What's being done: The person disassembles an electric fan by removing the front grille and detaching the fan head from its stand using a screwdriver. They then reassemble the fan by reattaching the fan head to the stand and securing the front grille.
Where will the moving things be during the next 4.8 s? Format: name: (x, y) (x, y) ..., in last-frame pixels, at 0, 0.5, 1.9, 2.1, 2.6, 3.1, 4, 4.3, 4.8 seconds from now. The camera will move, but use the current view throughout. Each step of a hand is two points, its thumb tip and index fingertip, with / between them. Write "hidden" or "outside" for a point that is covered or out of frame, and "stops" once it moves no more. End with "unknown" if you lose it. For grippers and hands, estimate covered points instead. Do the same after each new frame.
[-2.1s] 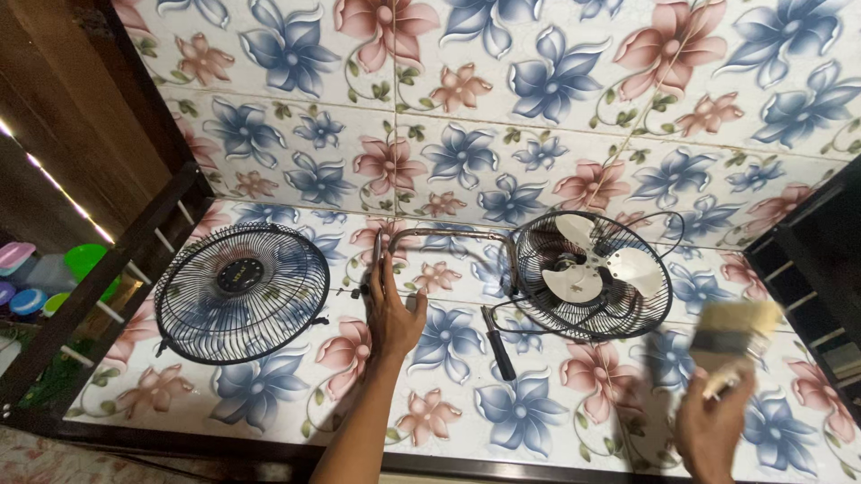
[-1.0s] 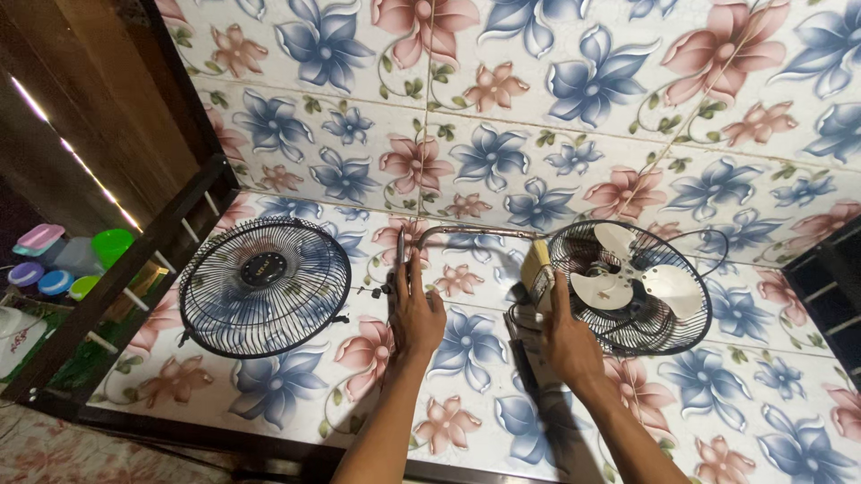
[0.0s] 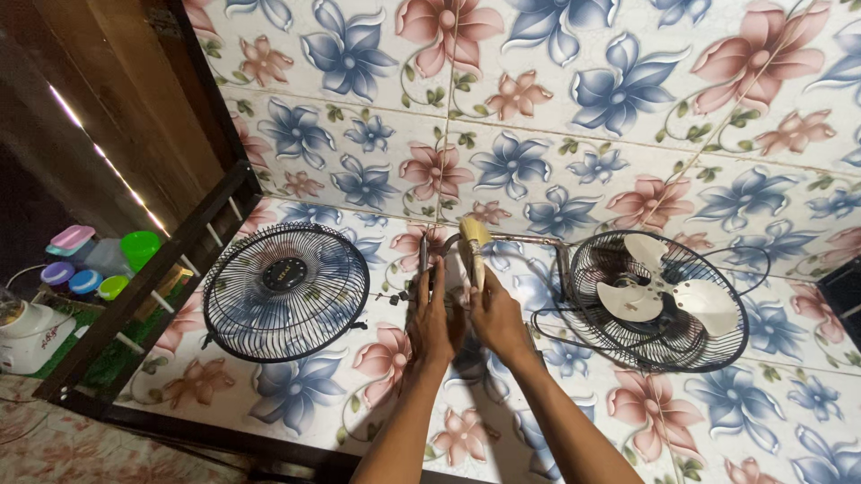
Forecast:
wide paint brush with wooden handle: (474, 251) (540, 262) (462, 265) (452, 278) (465, 270) (551, 294) (665, 426) stops
left hand: (459, 300)/(435, 257) (454, 299)/(438, 259) (441, 303)/(422, 271) (441, 302)/(425, 272) (438, 307)/(427, 268) (458, 307)/(434, 258) (467, 315)/(434, 271) (470, 314)/(437, 273) (449, 311)/(447, 293)
right hand: (478, 291)/(483, 263) (526, 293)/(532, 278) (465, 300)/(468, 291) (456, 309)/(460, 298) (472, 303)/(477, 295) (550, 315)/(542, 319) (679, 480)/(694, 444) (681, 478)/(694, 442) (680, 473)/(699, 445)

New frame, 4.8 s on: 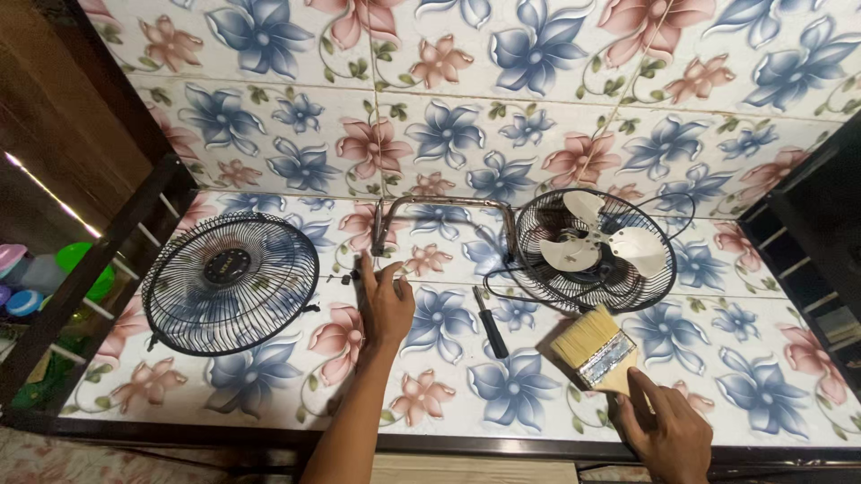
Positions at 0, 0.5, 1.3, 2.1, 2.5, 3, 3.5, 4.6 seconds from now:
wide paint brush with wooden handle: (601, 356) (728, 346) (698, 349) (699, 347) (700, 346) (698, 345) (714, 354) (704, 350)
fan head with white blades and rear cage: (595, 250) (595, 250) (595, 250) (592, 253) (591, 271) (581, 300) (581, 303) (569, 297)
left hand: (402, 280)/(399, 263) (401, 286)/(405, 280) (409, 287)/(408, 283) (594, 348)/(600, 303) (578, 339)/(561, 320) (516, 333)/(510, 327) (519, 312)/(512, 285) (493, 335)/(473, 298)
right hand: (620, 396)/(635, 369) (683, 385)/(730, 379) (666, 385)/(686, 368) (666, 381)/(686, 367) (666, 382)/(687, 367) (669, 380)/(683, 369) (675, 392)/(685, 376) (651, 392)/(665, 380)

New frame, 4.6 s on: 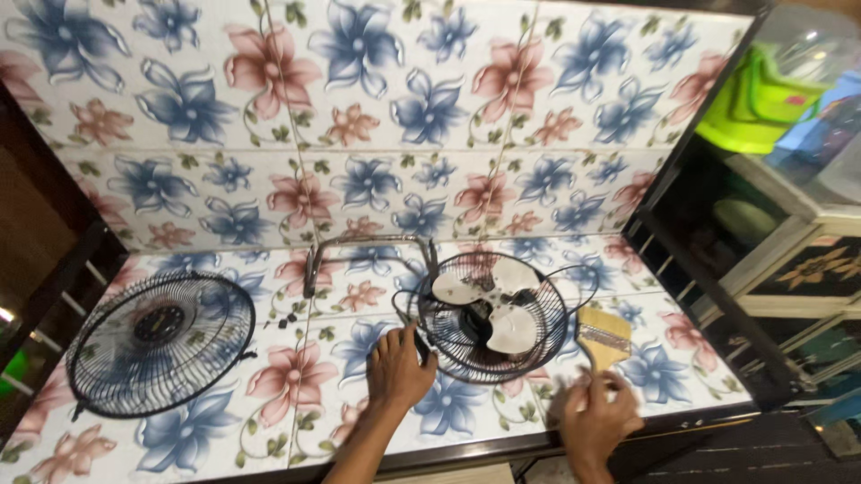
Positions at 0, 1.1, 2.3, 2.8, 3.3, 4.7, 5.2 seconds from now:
fan head with white blades and rear cage: (492, 315) (492, 315) (499, 318) (499, 321) (499, 322) (445, 314) (446, 327)
black-handled screwdriver: (421, 347) (445, 369) hidden (481, 405) (612, 431) (498, 384) (521, 370)
left hand: (433, 356)/(413, 323) (437, 353)/(433, 346) (510, 375)/(487, 307) (440, 327)/(406, 304) (456, 352)/(452, 332) (363, 313)/(362, 282) (375, 313)/(369, 280)
right hand: (575, 388)/(585, 376) (449, 383)/(451, 356) (447, 394)/(456, 392) (501, 423)/(503, 411) (584, 416)/(584, 414) (490, 389)/(501, 372) (512, 370)/(513, 374)

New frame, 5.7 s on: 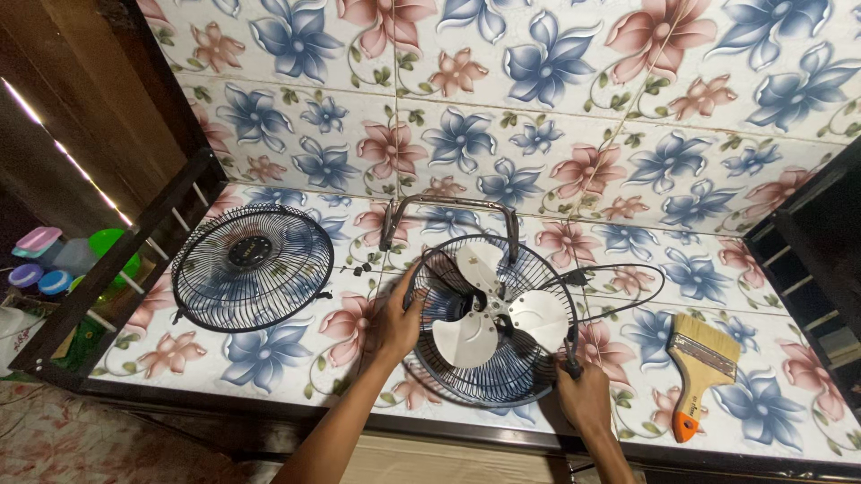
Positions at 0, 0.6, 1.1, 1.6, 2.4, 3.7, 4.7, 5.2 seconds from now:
black wire front fan grille: (253, 265) (253, 265) (253, 265) (256, 264) (259, 263) (252, 264) (378, 260) (486, 299)
black-handled screwdriver: (572, 363) (560, 359) (622, 373) (619, 381) (614, 375) (606, 358) (597, 357) hidden
left hand: (423, 292)/(417, 260) (415, 284)/(407, 260) (359, 264)/(356, 249) (312, 301)/(286, 261) (310, 303)/(294, 263) (295, 324)/(266, 302) (407, 350)/(372, 324) (503, 403)/(487, 359)
right hand: (559, 359)/(562, 369) (548, 347)/(553, 362) (610, 362)/(640, 344) (610, 373)/(619, 359) (599, 366)/(624, 355) (594, 358)/(625, 344) (607, 363)/(630, 349) (595, 316)/(594, 294)

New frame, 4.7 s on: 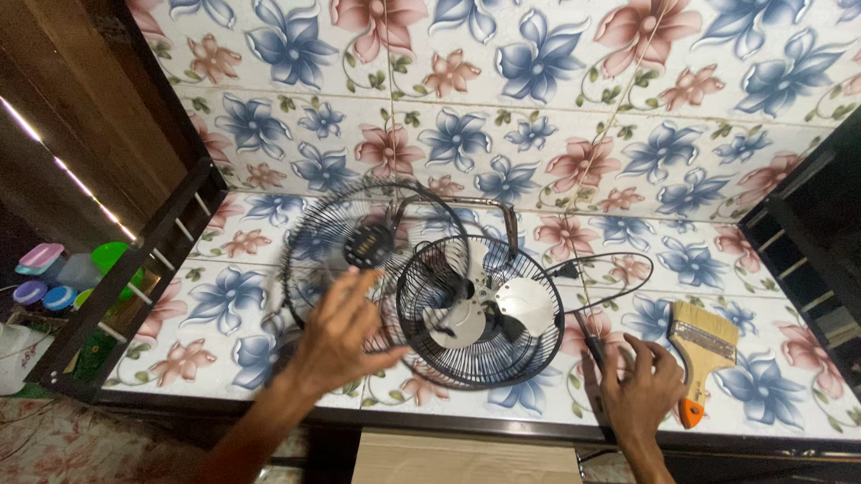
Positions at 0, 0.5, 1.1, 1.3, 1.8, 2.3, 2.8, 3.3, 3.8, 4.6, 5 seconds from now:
black wire front fan grille: (373, 261) (481, 295) (483, 298) (479, 297) (479, 298) (481, 296) (479, 292) (475, 291) (476, 291) (478, 295) (483, 300)
left hand: (405, 349)/(369, 325) (502, 396)/(485, 353) (490, 396)/(480, 355) (486, 391)/(472, 353) (474, 389)/(466, 352) (469, 387)/(463, 346) (458, 378)/(453, 337) (447, 372)/(448, 337) (445, 352)/(435, 322) (426, 290)/(399, 269) (431, 316)/(386, 295)
right hand: (604, 353)/(626, 337) (590, 307)/(588, 285) (553, 310)/(568, 294) (547, 308)/(566, 293) (544, 315)/(566, 302) (542, 317)/(567, 304) (541, 315)/(565, 302) (536, 327)/(560, 312) (534, 334)/(558, 317) (539, 311)/(558, 299) (553, 297)/(565, 286)

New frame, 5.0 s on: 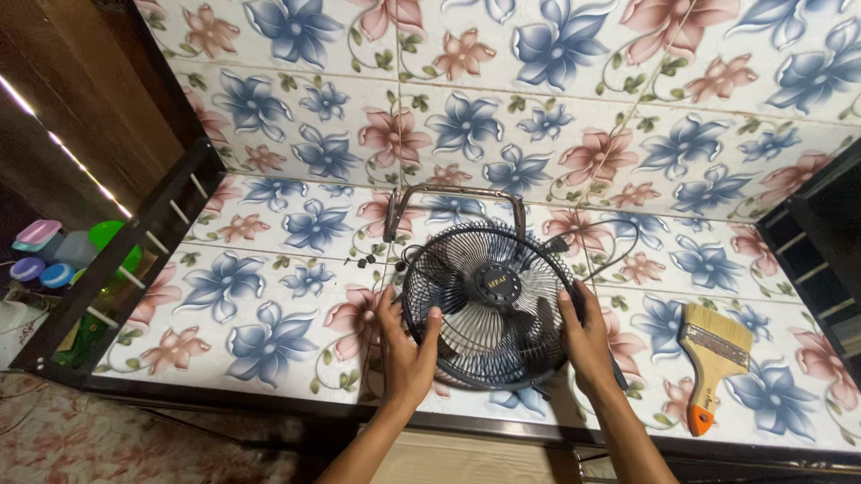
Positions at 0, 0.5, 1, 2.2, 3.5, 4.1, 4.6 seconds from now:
fan head with white blades and rear cage: (487, 309) (486, 304) (482, 301) (493, 307) (494, 304) (494, 294) (499, 296)
left hand: (436, 312)/(389, 288) (445, 291)/(398, 270) (440, 287)/(403, 263) (407, 315)/(406, 316) (413, 325)/(402, 283) (409, 319)/(412, 298) (451, 272)/(434, 254)
right hand: (563, 296)/(575, 284) (572, 295)/(574, 280) (556, 305)/(571, 286) (557, 298)/(584, 283) (568, 361)/(572, 362) (565, 346)/(556, 372) (581, 337)/(586, 331)

